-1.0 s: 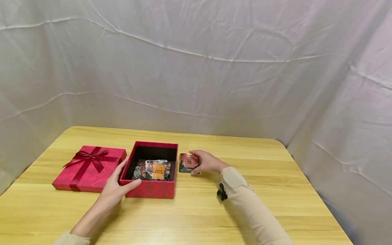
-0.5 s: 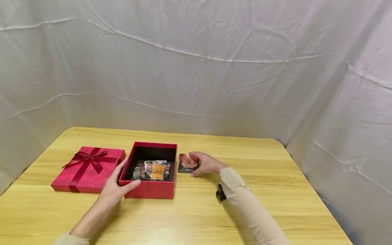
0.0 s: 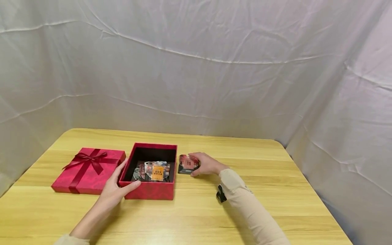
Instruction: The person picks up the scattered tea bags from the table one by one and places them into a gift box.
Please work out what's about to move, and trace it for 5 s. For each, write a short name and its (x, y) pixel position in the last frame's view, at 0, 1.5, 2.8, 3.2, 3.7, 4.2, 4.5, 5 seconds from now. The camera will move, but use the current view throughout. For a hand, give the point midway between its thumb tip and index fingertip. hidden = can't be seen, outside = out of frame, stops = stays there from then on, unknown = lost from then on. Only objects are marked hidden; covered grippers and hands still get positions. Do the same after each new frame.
red and black tea bag: (189, 164) (195, 168) (198, 166) (196, 161) (192, 158) (184, 155) (179, 153) (170, 154)
right hand: (191, 164) (197, 168) (201, 166) (198, 162) (194, 159) (187, 155) (181, 154) (172, 154)

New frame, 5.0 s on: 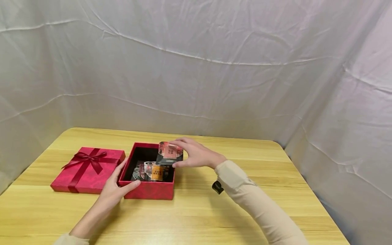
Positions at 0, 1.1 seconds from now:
red and black tea bag: (170, 154) (157, 158)
right hand: (171, 154) (159, 157)

